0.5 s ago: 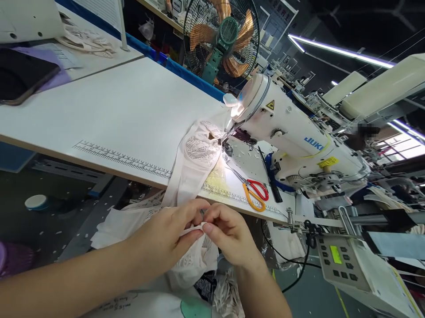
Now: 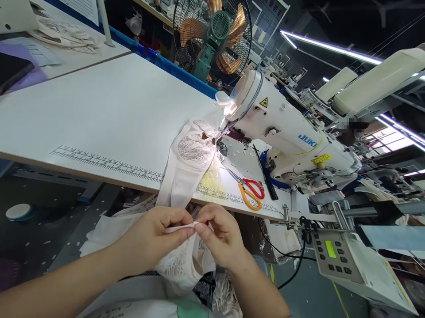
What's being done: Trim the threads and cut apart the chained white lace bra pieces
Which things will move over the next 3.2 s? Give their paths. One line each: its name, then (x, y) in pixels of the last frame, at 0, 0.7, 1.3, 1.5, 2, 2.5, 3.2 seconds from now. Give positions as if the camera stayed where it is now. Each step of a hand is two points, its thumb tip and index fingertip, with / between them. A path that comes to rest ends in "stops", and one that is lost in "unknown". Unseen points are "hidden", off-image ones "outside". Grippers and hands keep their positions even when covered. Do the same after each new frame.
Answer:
scissors with red and orange handles: (242, 184) (249, 212) (201, 240) (201, 241) (202, 240) (212, 241) (198, 247)
white lace bra piece: (183, 259) (168, 251) (164, 253) (163, 254) (159, 257) (159, 251) (166, 245)
left hand: (193, 229)/(187, 241) (182, 217)/(171, 226) (188, 220)/(175, 227) (187, 221)/(175, 226) (186, 221)/(171, 226) (171, 217)/(165, 222) (145, 215)/(149, 212)
right hand: (201, 225)/(200, 230) (241, 219)/(240, 209) (204, 285)/(213, 257) (200, 278)/(213, 256) (190, 257)/(210, 255) (178, 269)/(193, 246) (172, 261)/(190, 255)

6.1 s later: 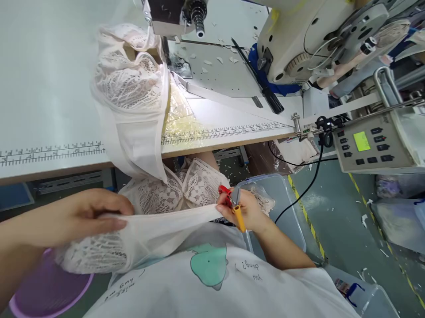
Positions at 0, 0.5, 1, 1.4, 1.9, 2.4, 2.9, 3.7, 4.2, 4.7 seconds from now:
scissors with red and orange handles: (234, 205) (230, 196) (230, 182) (225, 182) (232, 174) (236, 175) (234, 181) (258, 205) (259, 212) (261, 220)
white lace bra piece: (156, 225) (160, 207) (159, 198) (182, 190) (190, 183) (194, 184) (175, 199) (149, 228) (117, 251) (121, 248)
right hand: (217, 206)/(222, 210) (219, 195)/(219, 198) (215, 184)/(217, 186) (213, 183)/(217, 186) (211, 181)/(213, 176) (213, 180)/(215, 168) (215, 189)/(218, 187) (231, 208)/(238, 211) unknown

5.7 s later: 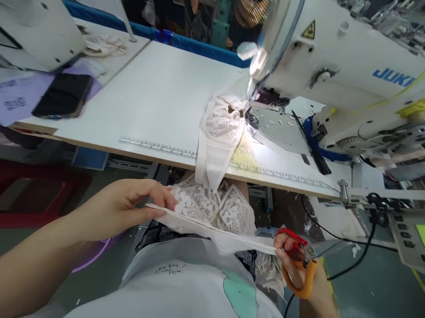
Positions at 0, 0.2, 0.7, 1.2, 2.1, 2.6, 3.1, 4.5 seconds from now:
scissors with red and orange handles: (305, 258) (281, 237) (233, 212) (232, 218) (232, 204) (236, 199) (237, 198) (217, 217)
white lace bra piece: (207, 221) (214, 224) (211, 225) (203, 213) (203, 210) (206, 207) (207, 205) (205, 200)
left hand: (165, 208)/(159, 213) (187, 211)/(184, 214) (210, 206)/(217, 199) (199, 202)/(192, 206) unknown
right hand: (278, 247)/(281, 253) (266, 235)/(272, 240) (213, 213)/(221, 215) (217, 213)/(217, 217) (212, 213)/(216, 209) (215, 207)/(219, 207) (216, 207)/(223, 206) (217, 204)/(212, 202)

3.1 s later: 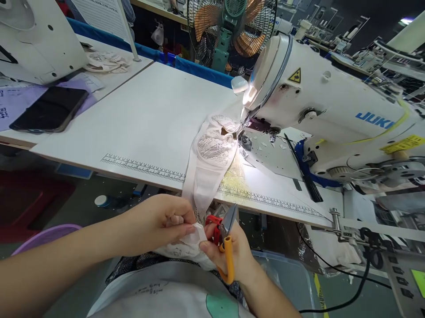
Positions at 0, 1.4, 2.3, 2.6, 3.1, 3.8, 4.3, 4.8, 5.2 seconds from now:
scissors with red and orange handles: (224, 234) (200, 259) (182, 254) (206, 232) (227, 234) (232, 240) (231, 242) stops
white lace bra piece: (189, 245) (188, 236) (175, 227) (181, 234) (196, 235) (206, 235) (209, 234) (212, 235) (213, 236)
left hand: (194, 224)/(186, 232) (184, 232)/(191, 240) (170, 226)/(180, 232) (182, 225)/(178, 232) (194, 227)/(188, 230) (197, 226)/(190, 231) (206, 229)/(195, 232) (210, 229)/(198, 231) (209, 228)/(198, 230)
right hand: (200, 246)/(208, 244) (202, 239)/(196, 239) (191, 232)/(183, 238) (185, 236)/(196, 237) (213, 254)/(232, 240) (219, 261)/(240, 245) (219, 270)/(243, 254) (219, 269)/(245, 255) (220, 258)/(240, 259)

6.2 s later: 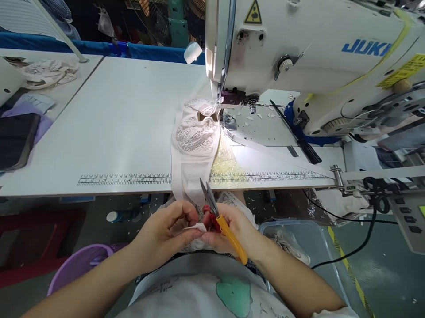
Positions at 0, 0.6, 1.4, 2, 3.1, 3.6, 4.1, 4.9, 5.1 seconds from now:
scissors with red and orange handles: (218, 217) (225, 217) (239, 231) (240, 231) (240, 231) (228, 243) (227, 246) (276, 164) (278, 164)
white lace bra piece: (198, 234) (199, 236) (208, 235) (210, 235) (205, 236) (198, 235) (198, 235) (204, 242) (207, 242)
left hand: (198, 228)/(194, 226) (193, 235)/(184, 246) (201, 224)/(194, 231) (205, 224)/(195, 231) (207, 221)/(194, 229) (188, 209)/(190, 211) (192, 215)/(187, 221) (187, 222)/(182, 221) (186, 223)/(183, 223)
right hand: (197, 249)/(208, 230) (204, 234)/(210, 227) (231, 249)/(253, 237) (229, 256)/(254, 239) (222, 250)/(233, 235) (214, 249)/(228, 245) (216, 248)/(226, 249) (281, 176)/(287, 174) (274, 185)/(270, 183)

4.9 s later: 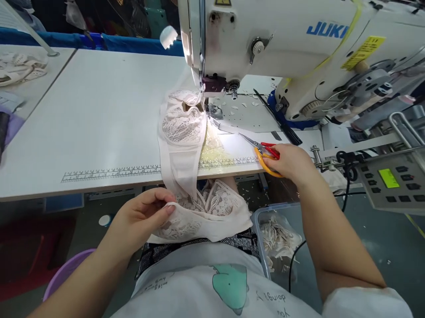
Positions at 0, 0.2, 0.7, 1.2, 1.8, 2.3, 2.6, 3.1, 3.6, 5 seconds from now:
white lace bra piece: (196, 221) (198, 219) (193, 220) (189, 221) (189, 218) (176, 226) (178, 224) (187, 222) (185, 205) (195, 191)
left hand: (178, 204)/(174, 204) (177, 205)/(174, 204) (175, 205)/(172, 202) (155, 213)/(155, 209) (155, 214)/(156, 213) (153, 229)/(158, 221) (151, 234)/(155, 239) (158, 239)/(170, 225) (149, 219)/(159, 224) (189, 213)/(199, 205)
right hand: (266, 159)/(272, 158) (258, 164)/(254, 164) (208, 222)/(210, 227) (212, 230)/(216, 237) (206, 229)/(202, 228) (211, 232)/(201, 236) (216, 233)/(201, 238) (217, 235)/(208, 239) (210, 214)/(204, 218) (202, 202)/(201, 202)

